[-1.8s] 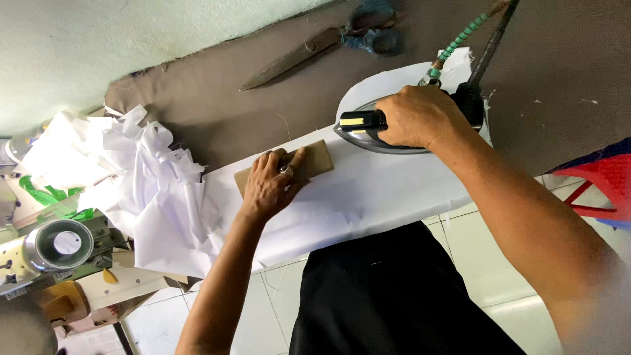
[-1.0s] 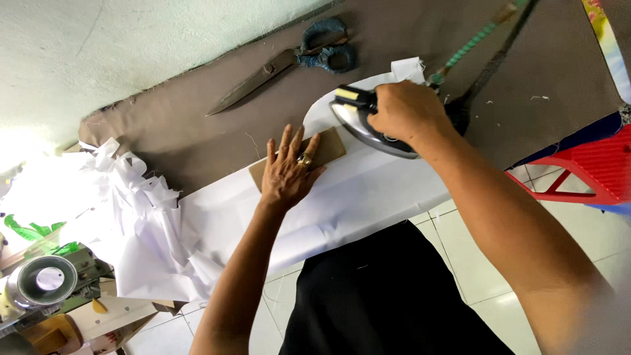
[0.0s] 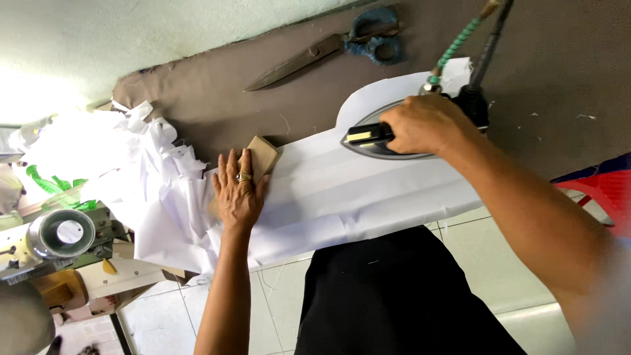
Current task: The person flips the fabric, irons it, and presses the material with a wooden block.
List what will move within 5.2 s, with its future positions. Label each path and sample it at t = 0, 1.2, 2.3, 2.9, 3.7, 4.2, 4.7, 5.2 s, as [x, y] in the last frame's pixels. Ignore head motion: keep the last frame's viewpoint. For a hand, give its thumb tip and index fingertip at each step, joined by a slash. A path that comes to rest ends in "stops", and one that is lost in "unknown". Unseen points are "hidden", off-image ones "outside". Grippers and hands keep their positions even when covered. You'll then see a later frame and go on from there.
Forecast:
steam iron with black handle: [412, 131] [393, 142] [464, 133] [488, 100] [369, 140] [367, 146] [439, 120] [490, 114]
wooden block: [245, 177] [255, 176] [367, 159] [338, 164] [239, 183] [273, 171] [329, 143] [377, 124]
left hand: [271, 179]/[249, 150] [277, 180]/[260, 149] [470, 44]/outside [357, 191]/[351, 146] [258, 192]/[234, 167] [289, 187]/[282, 154] [347, 161]/[336, 119] [395, 144]/[396, 106]
right hand: [393, 139]/[398, 136] [374, 128]/[376, 131] [444, 128]/[450, 129] [474, 81]/[489, 83] [349, 150]/[355, 147] [341, 143]/[347, 143] [424, 105]/[437, 103] [485, 95]/[495, 94]

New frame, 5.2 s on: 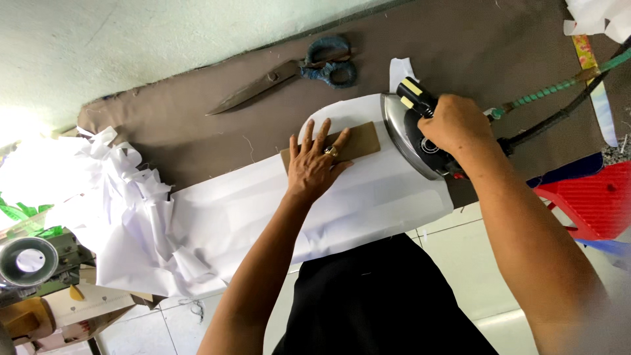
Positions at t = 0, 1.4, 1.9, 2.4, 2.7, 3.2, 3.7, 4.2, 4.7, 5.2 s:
steam iron with black handle: [434, 136] [357, 150] [301, 179] [252, 212] [239, 225] [235, 226] [323, 196] [325, 197] [249, 217] [221, 224]
wooden block: [330, 148] [189, 204] [175, 212] stops
left hand: [350, 165]/[348, 130] [213, 205]/[185, 186] [231, 237]/[205, 227] [250, 257]/[216, 244] [225, 272]/[195, 266] [219, 274]/[196, 268] [274, 238]/[243, 223] [255, 243]/[221, 242] [257, 298]/[230, 303] [294, 326]/[286, 324]
right hand: [427, 119]/[438, 117] [336, 155]/[355, 152] [278, 192]/[295, 184] [234, 224]/[243, 219] [220, 237]/[226, 231] [217, 232]/[224, 233] [300, 201]/[311, 188] [307, 207]/[314, 201] [235, 232]/[238, 224] [208, 237]/[212, 230]

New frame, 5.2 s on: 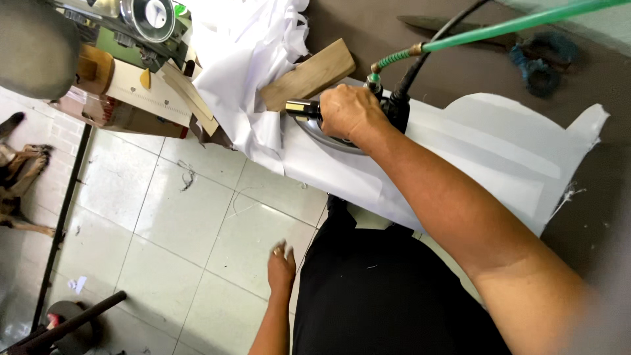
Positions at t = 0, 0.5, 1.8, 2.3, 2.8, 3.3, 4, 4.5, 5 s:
steam iron with black handle: [347, 120] [413, 150] [407, 107] [365, 120] [364, 129] [448, 156] [495, 157] [506, 171] [406, 120]
wooden block: [307, 76] [307, 76] [307, 76] [307, 76] [307, 76] [311, 76] [389, 148] [343, 105] [287, 98]
left hand: [295, 253]/[286, 246] [336, 163]/[316, 141] [345, 162]/[316, 134] [330, 163]/[298, 136] [305, 140]/[300, 119] [330, 92]/[329, 51] [404, 169]/[423, 142] [365, 114]/[366, 80] [312, 95]/[296, 66]
right hand: [330, 121]/[333, 119] [393, 147]/[395, 145] [396, 98]/[395, 99] [347, 116]/[347, 115] [346, 127]/[343, 128] [435, 144]/[432, 147] [480, 137]/[487, 138] [486, 156]/[491, 158] [390, 112]/[392, 114]

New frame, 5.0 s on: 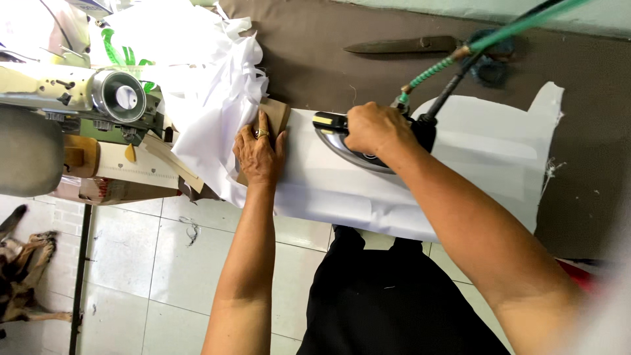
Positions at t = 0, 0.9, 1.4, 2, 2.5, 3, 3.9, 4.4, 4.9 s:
steam iron with black handle: [375, 138] [343, 154] [414, 152] [455, 152] [480, 154] [532, 162] outside [518, 155] [478, 140]
wooden block: [262, 141] [259, 139] [262, 138] [262, 139] [346, 131] [422, 135] [499, 144] [311, 133] [285, 134]
left hand: [285, 133]/[264, 111] [277, 125]/[260, 109] [282, 127]/[259, 110] [284, 132]/[261, 108] [367, 146]/[369, 105] [437, 159]/[455, 120] [519, 166]/[530, 127] [335, 139]/[323, 105] [308, 131]/[287, 104]
right hand: [357, 135]/[361, 136] [330, 154]/[328, 155] [396, 145]/[397, 148] [443, 140]/[443, 140] [474, 137]/[474, 138] [534, 143]/[539, 147] outside [502, 139]/[515, 150] [458, 136]/[467, 139]

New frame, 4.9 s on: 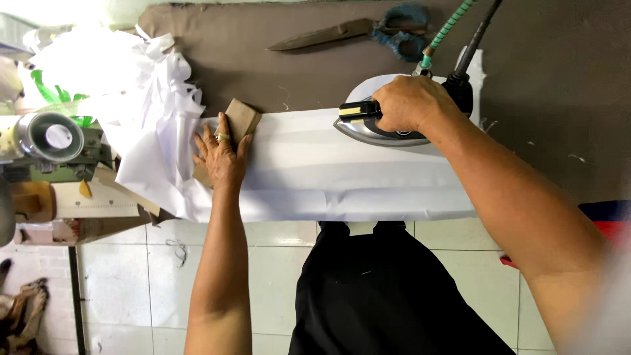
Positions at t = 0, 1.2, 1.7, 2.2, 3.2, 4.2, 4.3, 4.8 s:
steam iron with black handle: [402, 116] [352, 122] [305, 124] [351, 125] [452, 112] [445, 157] [430, 156] [346, 160]
wooden block: [227, 143] [218, 144] [208, 140] stops
left hand: [249, 136]/[222, 113] [249, 130]/[223, 104] [230, 150]/[214, 124] [288, 157]/[259, 138] [405, 222]/[406, 187] [361, 192]/[333, 162] [355, 191]/[325, 163] [316, 196]/[280, 178]
right hand: [383, 116]/[393, 117] [339, 123]/[344, 127] [292, 120]/[295, 123] [335, 121]/[336, 124] [444, 97]/[460, 97] [425, 159]/[435, 161] [415, 160]/[420, 162] [330, 163]/[332, 165]

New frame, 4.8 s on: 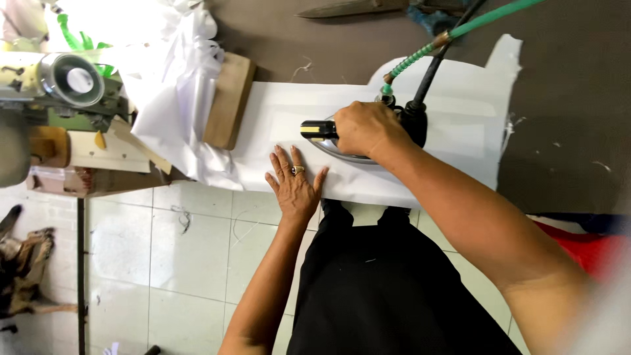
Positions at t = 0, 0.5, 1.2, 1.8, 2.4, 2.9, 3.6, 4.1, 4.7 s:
steam iron with black handle: [365, 133] [293, 126] [297, 128] [369, 106] [402, 115] [436, 101] [498, 121] [452, 129] [371, 93]
wooden block: [229, 102] [229, 102] [229, 100] [231, 99] [300, 111] [338, 104] [389, 102] [279, 105] [232, 109]
left hand: [328, 171]/[293, 148] [301, 177]/[269, 159] [235, 130]/[222, 112] [251, 99]/[222, 70] [313, 129]/[322, 95] [351, 122]/[363, 89] [402, 123]/[422, 93] [296, 119]/[299, 85] [249, 109]/[230, 83]
right hand: [348, 134]/[349, 137] [277, 125]/[282, 131] [282, 125]/[284, 130] [351, 91]/[359, 92] [394, 95]/[402, 96] [432, 84]/[441, 84] [503, 106]/[510, 109] [431, 118]/[439, 126] [350, 96]/[359, 94]

